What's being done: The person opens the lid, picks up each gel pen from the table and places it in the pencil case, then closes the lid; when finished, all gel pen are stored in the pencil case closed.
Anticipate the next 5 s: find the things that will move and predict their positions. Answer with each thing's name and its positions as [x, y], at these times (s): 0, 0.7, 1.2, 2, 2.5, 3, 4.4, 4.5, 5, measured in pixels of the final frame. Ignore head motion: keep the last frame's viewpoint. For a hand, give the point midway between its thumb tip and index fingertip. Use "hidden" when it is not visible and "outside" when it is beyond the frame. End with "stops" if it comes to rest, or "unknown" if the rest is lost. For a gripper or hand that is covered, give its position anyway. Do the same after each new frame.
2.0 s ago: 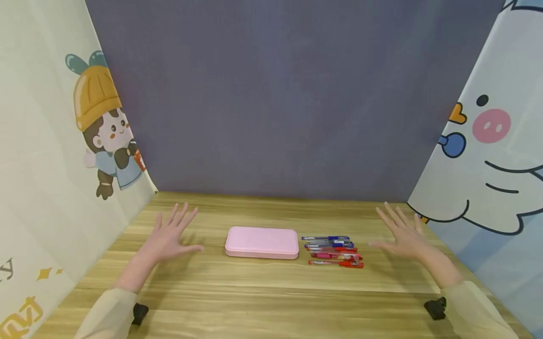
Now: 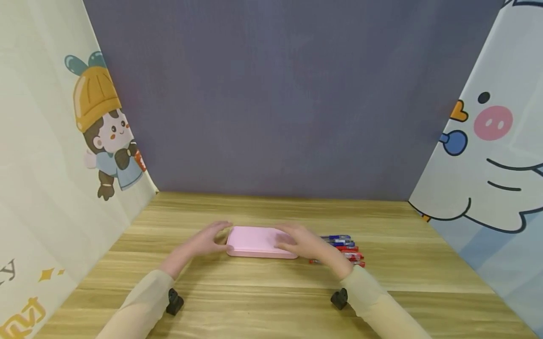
left hand: [233, 238] [236, 243] [237, 239] [237, 233] [238, 238] [236, 233] [236, 242] [237, 246] [240, 252]
right hand: [276, 238] [270, 248] [268, 243] [269, 239] [272, 241] [271, 239] [289, 218] [291, 217] [298, 214]

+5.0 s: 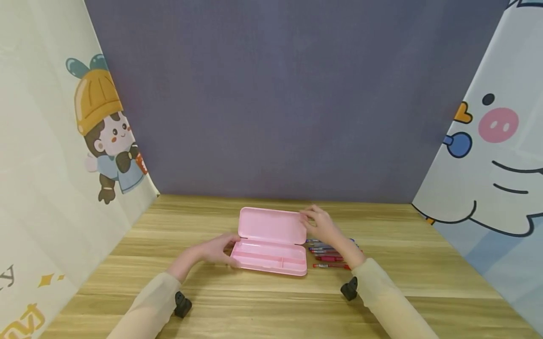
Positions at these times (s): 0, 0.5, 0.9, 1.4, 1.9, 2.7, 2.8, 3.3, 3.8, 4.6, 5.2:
blue gel pen: [336, 241] [336, 241] [336, 241] [336, 241] [336, 241] [331, 239] [331, 239] [329, 237] [331, 237] [328, 234] [309, 232]
right hand: [302, 217] [301, 217] [300, 221] [311, 218] [339, 226] [347, 240] [347, 240] [349, 241] [350, 242] [349, 235] [330, 235]

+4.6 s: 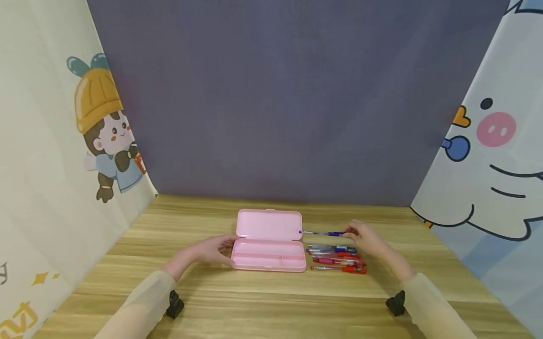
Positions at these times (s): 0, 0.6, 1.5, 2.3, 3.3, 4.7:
blue gel pen: [324, 234] [305, 232] [279, 237] [271, 242] stops
right hand: [346, 237] [328, 237] [301, 238] [289, 241] [289, 247] [301, 236]

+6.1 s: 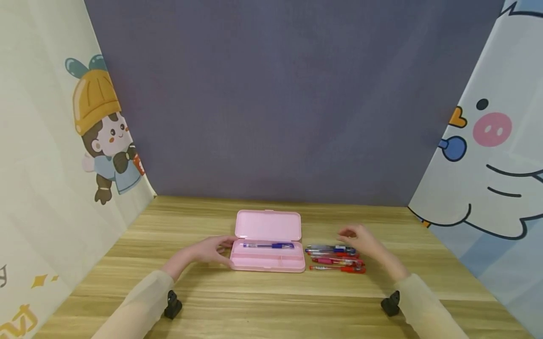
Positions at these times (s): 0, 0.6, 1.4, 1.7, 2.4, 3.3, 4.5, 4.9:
clear gray gel pen: [332, 247] [332, 247] [332, 247] [332, 246] [333, 244] [307, 242] [274, 246] [272, 248]
right hand: [342, 238] [344, 244] [346, 249] [347, 247] [349, 246] [322, 244] [287, 247] [285, 249]

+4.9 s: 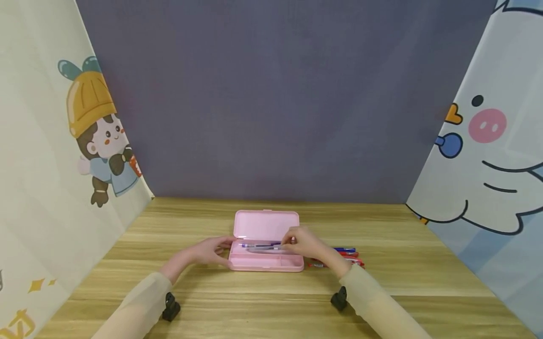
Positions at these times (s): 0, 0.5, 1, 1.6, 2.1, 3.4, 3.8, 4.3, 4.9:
right hand: [284, 249] [283, 250] [285, 249] [285, 246] [284, 245] [322, 237] [334, 238] [343, 240] [347, 247]

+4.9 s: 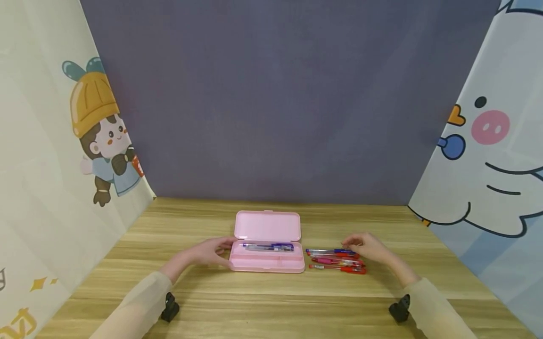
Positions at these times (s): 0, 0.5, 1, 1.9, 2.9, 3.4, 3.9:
blue gel pen: [331, 250] [331, 249] [331, 249] [323, 237] [288, 236] [275, 240] [266, 245]
right hand: [348, 248] [349, 251] [350, 252] [341, 242] [310, 240] [296, 242] [286, 248]

